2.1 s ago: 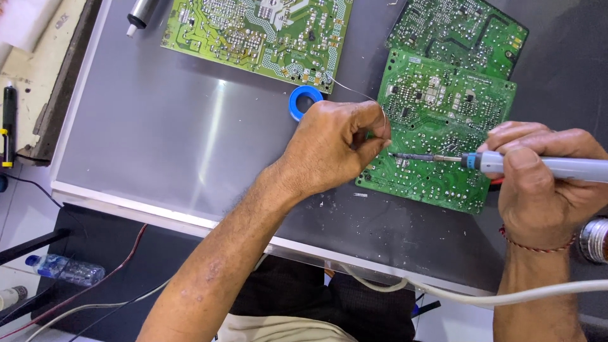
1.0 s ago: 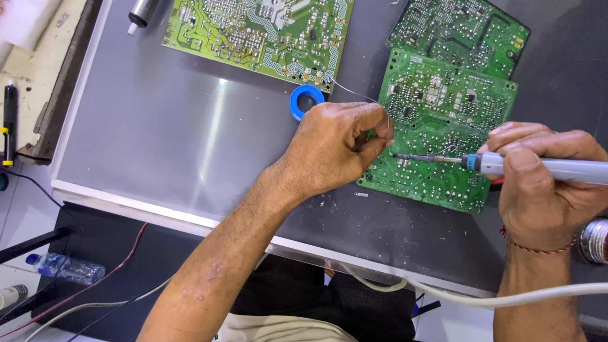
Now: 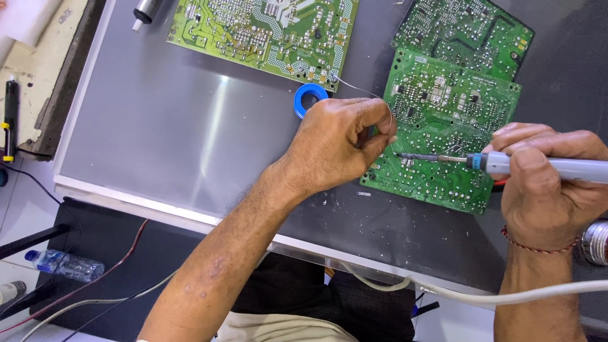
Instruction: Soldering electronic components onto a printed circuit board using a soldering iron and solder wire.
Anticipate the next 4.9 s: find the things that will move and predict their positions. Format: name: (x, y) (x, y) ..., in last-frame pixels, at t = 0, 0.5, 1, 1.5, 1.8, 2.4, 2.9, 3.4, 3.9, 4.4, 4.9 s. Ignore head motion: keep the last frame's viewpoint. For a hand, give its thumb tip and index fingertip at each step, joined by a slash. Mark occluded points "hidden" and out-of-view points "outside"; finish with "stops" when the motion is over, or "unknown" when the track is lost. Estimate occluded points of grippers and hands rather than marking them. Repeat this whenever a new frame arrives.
grey soldering iron: (517, 164) (515, 164) (516, 165) (515, 166) (515, 164) (517, 156) (519, 155) (521, 153) (519, 154) (514, 153) (512, 153)
left hand: (380, 134)/(387, 135) (382, 137)/(386, 137) (386, 139)/(387, 139) (386, 137)/(386, 139) (382, 135)/(384, 136) (387, 135)/(383, 130) (383, 136)/(384, 131) (390, 137)/(387, 132) stops
right hand: (523, 151)/(526, 156) (521, 150)/(530, 155) (523, 151)/(526, 154) (519, 148)/(523, 158) (519, 149)/(525, 155) (520, 135)/(531, 151) (525, 134)/(529, 148) (519, 133)/(532, 146) (520, 133)/(529, 146) (517, 133)/(519, 146) (516, 134)/(519, 141)

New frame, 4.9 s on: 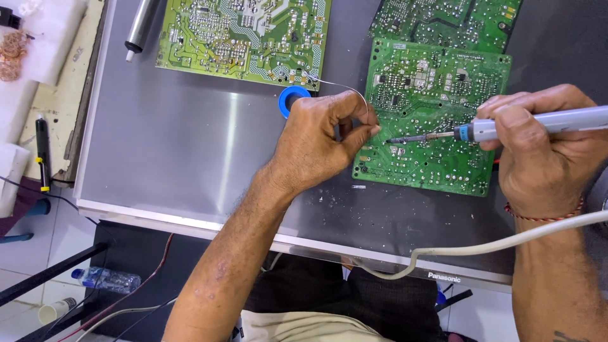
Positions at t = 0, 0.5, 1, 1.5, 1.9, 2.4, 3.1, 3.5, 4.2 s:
grey soldering iron: (503, 128) (506, 127) (547, 128) (603, 254) outside (594, 149) (525, 200) (544, 216) (537, 134)
thin solder wire: (363, 97) (363, 97) (353, 87) (337, 80) (328, 85) (350, 111) (342, 156) (335, 156) (365, 75)
square bright green circuit board: (431, 118) (431, 118) (431, 118) (431, 118) (431, 118) (428, 119) (410, 162) (407, 183) (404, 182)
left hand: (377, 130)/(369, 129) (377, 128)/(368, 129) (381, 120)/(368, 122) (366, 112)/(360, 103) (356, 103)/(355, 102) (370, 142)/(368, 148) (358, 199)/(353, 211) (341, 202)/(341, 204) (382, 101)/(370, 108)
right hand: (504, 108)/(510, 115) (511, 109)/(516, 116) (565, 119)/(547, 119) outside outside (601, 160)/(593, 109) (514, 211)/(518, 168) (540, 238)/(549, 188) (548, 116)/(532, 129)

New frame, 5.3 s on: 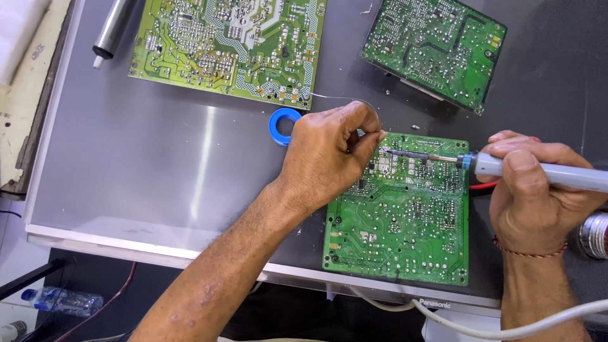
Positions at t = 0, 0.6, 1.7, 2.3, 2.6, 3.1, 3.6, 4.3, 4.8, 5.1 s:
grey soldering iron: (508, 168) (498, 196) (533, 176) outside outside outside outside (541, 169) (525, 170) (520, 168)
thin solder wire: (371, 105) (370, 106) (369, 103) (367, 109) (368, 117) (366, 118) (368, 118) (372, 107) (375, 105) (371, 102)
right hand: (514, 153)/(516, 158) (488, 180)/(484, 181) (533, 170)/(533, 164) outside outside outside outside (542, 146)/(537, 158) (527, 155)/(521, 158) (520, 151)/(519, 159)

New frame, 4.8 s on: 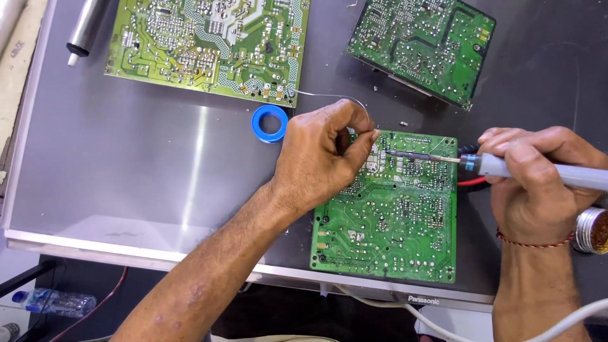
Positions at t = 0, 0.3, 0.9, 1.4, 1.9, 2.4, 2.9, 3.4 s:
thin solder wire: (360, 103) (356, 100) (355, 96) (362, 106) (366, 110) (369, 118) stops
left hand: (373, 134)/(363, 140) (367, 128)/(360, 137) (365, 127)/(358, 134) (376, 138)/(366, 145) (378, 144)/(370, 144) (381, 143)/(372, 147) stops
right hand: (513, 152)/(508, 155) (507, 148)/(506, 156) (500, 147)/(499, 155) (523, 161)/(520, 164) (514, 161)/(511, 164) (512, 162)/(511, 170) (515, 164)/(514, 172) (510, 157)/(512, 171)

